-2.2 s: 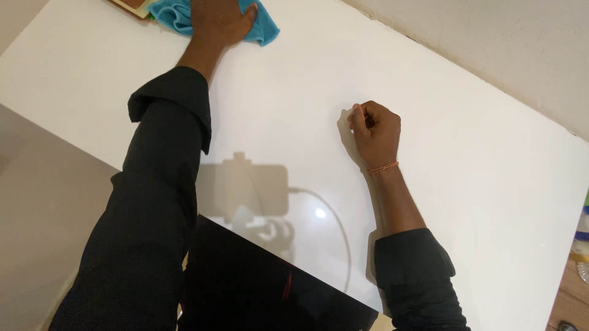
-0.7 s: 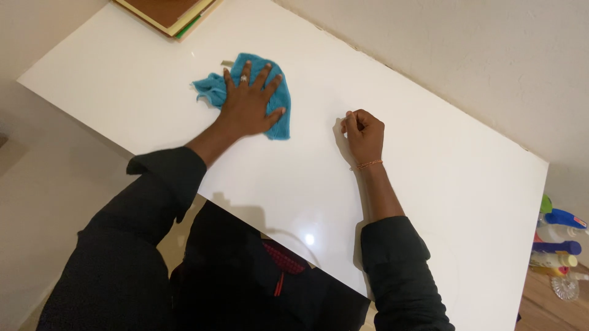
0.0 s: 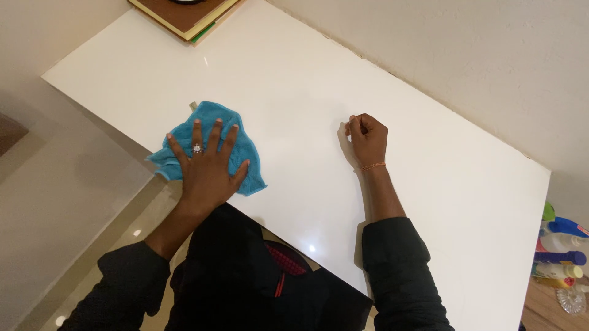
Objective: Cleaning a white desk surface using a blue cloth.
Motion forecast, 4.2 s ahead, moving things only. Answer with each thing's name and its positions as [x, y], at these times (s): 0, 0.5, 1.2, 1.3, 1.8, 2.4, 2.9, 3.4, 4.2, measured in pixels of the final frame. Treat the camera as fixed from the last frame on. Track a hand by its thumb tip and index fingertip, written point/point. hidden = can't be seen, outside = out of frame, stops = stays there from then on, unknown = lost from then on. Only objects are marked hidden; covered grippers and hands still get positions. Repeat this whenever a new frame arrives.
blue cloth: [208, 149] [184, 140] [233, 65] [240, 58] [241, 50] [255, 38] [318, 75] [257, 138] [283, 154]
left hand: [246, 163]/[230, 128] [224, 142]/[203, 109] [274, 74]/[264, 37] [277, 64]/[262, 17] [277, 44]/[254, 21] [301, 37]/[278, 4] [346, 105]/[348, 65] [282, 177]/[281, 136] [317, 188]/[317, 146]
right hand: [352, 117]/[347, 128] [353, 118]/[348, 127] [351, 114]/[348, 126] [351, 113]/[348, 125] [344, 109]/[345, 123] [345, 109]/[347, 125] [351, 109]/[348, 120] [362, 109]/[355, 123] [355, 111]/[349, 123]

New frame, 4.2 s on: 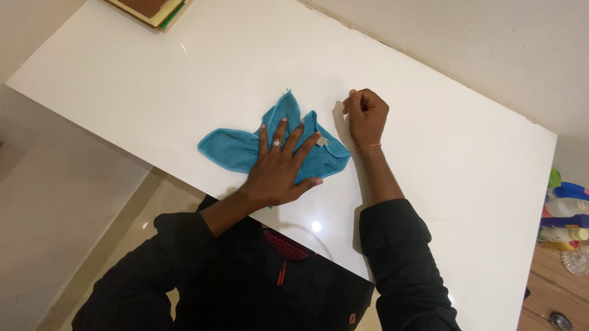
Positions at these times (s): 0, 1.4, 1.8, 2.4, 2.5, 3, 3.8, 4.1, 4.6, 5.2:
blue cloth: [278, 147] [268, 120] [302, 49] [354, 59] [369, 68] [357, 105] [294, 172] [291, 157] [359, 94] [426, 103]
left hand: [319, 181]/[313, 135] [279, 30]/[276, 23] [281, 31]/[274, 26] [276, 40]/[271, 27] [276, 41]/[271, 29] [280, 51]/[277, 40] [286, 52]/[288, 42] [290, 54]/[297, 39] [293, 52]/[303, 38] [291, 47]/[300, 36]
right hand: [353, 90]/[347, 105] [249, 111]/[244, 90] [291, 32]/[297, 11] [344, 44]/[363, 30] [360, 52]/[382, 39] [340, 97]/[367, 71] [266, 177]/[268, 148] [264, 157]/[254, 138] [344, 81]/[346, 61] [418, 83]/[441, 74]

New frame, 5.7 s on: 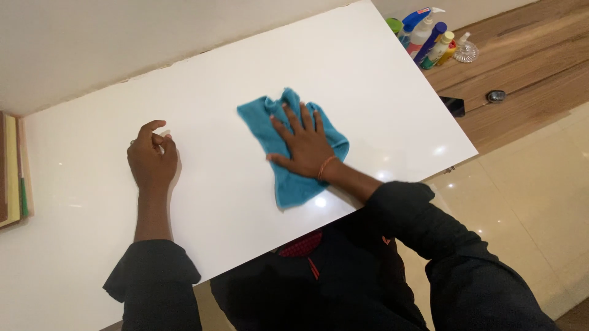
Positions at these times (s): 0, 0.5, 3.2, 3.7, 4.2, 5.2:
blue cloth: [294, 145] [259, 214] [250, 163] [252, 165] [258, 165] [250, 140]
left hand: [167, 141]/[165, 128] [185, 149]/[188, 139] [218, 162]/[219, 146] [222, 164]/[221, 148] [229, 173]/[227, 151] [238, 159]/[244, 146]
right hand: [269, 159]/[271, 119] [241, 237]/[222, 222] unknown

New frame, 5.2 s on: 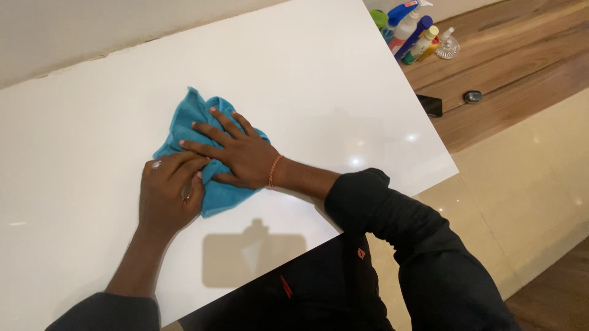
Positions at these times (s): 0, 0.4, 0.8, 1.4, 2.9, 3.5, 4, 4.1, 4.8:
blue cloth: [214, 152] [257, 55] [330, 8] [328, 51] [385, 107] [357, 64] [356, 31] [358, 33] [348, 53]
left hand: [199, 175]/[205, 161] [198, 165]/[201, 146] [196, 152]/[196, 133] [203, 153]/[204, 138] [178, 147]/[166, 142] [285, 185]/[282, 171] [281, 172]/[278, 153] [271, 161]/[269, 145] [247, 145]/[249, 139]
right hand: [212, 184]/[184, 141] [254, 60]/[246, 34] [326, 4]/outside [311, 63]/[334, 30] [365, 120]/[374, 90] [335, 76]/[345, 45] [332, 39]/[344, 12] [337, 40]/[349, 13] [330, 69]/[336, 41]

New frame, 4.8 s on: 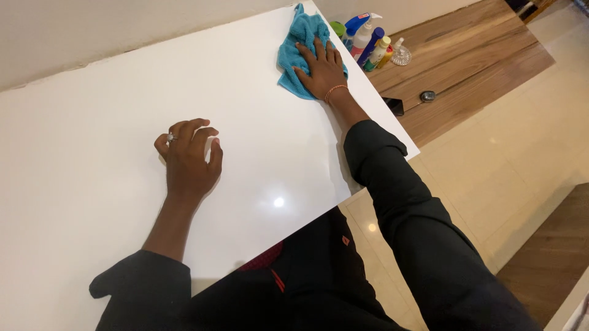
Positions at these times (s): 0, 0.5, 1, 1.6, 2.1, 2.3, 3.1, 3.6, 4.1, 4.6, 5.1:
blue cloth: [309, 55] [301, 97] [282, 133] [231, 148] [214, 175] [208, 181] [202, 185] [207, 193] stops
left hand: [215, 143]/[216, 137] [189, 157]/[191, 150] [204, 170]/[204, 159] [212, 185]/[210, 152] [209, 199]/[197, 158] [213, 191]/[195, 176] [201, 195]/[196, 166] [209, 194]/[201, 176] stops
right hand: [294, 70]/[297, 45] [284, 112]/[288, 86] [266, 157]/[264, 124] [226, 174]/[213, 141] [223, 173]/[206, 163] [214, 160]/[207, 143] [210, 178]/[208, 176] [212, 184]/[212, 183] stops

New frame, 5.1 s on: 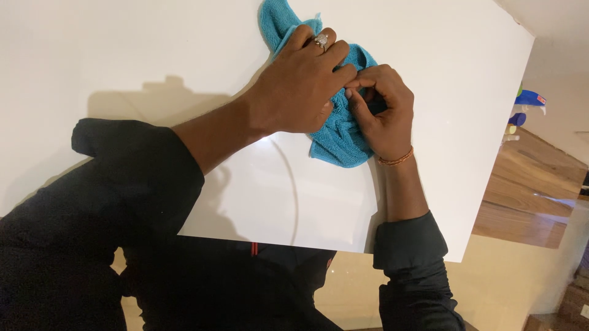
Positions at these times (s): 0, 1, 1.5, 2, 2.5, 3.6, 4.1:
blue cloth: [324, 87] outside outside [340, 71] [334, 49] [329, 47] [332, 97]
left hand: [327, 96]/[343, 72] outside outside [343, 97]/[369, 63] [334, 49]/[347, 1] [326, 79]/[358, 51] [339, 124]/[350, 119]
right hand: [348, 90]/[352, 89] [386, 78]/[386, 75] [383, 84]/[383, 80] [392, 83]/[397, 76] [375, 91]/[377, 91] [388, 79]/[389, 77] [386, 80]/[392, 71]

